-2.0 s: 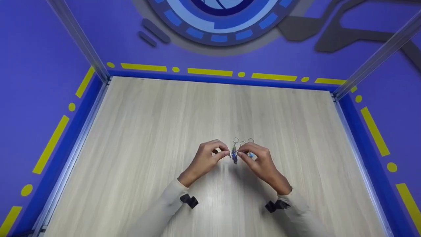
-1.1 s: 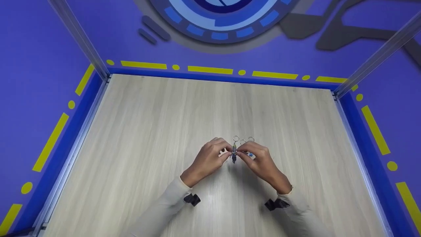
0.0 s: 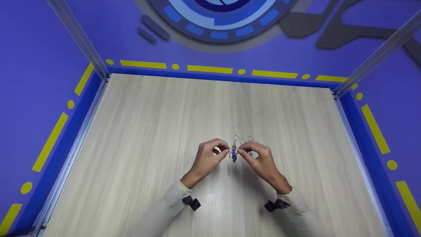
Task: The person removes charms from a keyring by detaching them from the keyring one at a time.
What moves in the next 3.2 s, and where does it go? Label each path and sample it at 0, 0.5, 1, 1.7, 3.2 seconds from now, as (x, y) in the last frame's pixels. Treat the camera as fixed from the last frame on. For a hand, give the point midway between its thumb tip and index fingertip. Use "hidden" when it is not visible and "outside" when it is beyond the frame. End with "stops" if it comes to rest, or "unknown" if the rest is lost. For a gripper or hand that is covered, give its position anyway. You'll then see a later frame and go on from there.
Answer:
small metal keyring: (231, 152) (233, 151) (232, 151) (230, 151) (213, 143)
blue charm with ring: (234, 157) (235, 156) (235, 155) (232, 157) (223, 152)
left hand: (231, 152) (235, 152) (233, 152) (231, 152) (215, 144)
right hand: (240, 153) (241, 153) (241, 153) (238, 156) (229, 145)

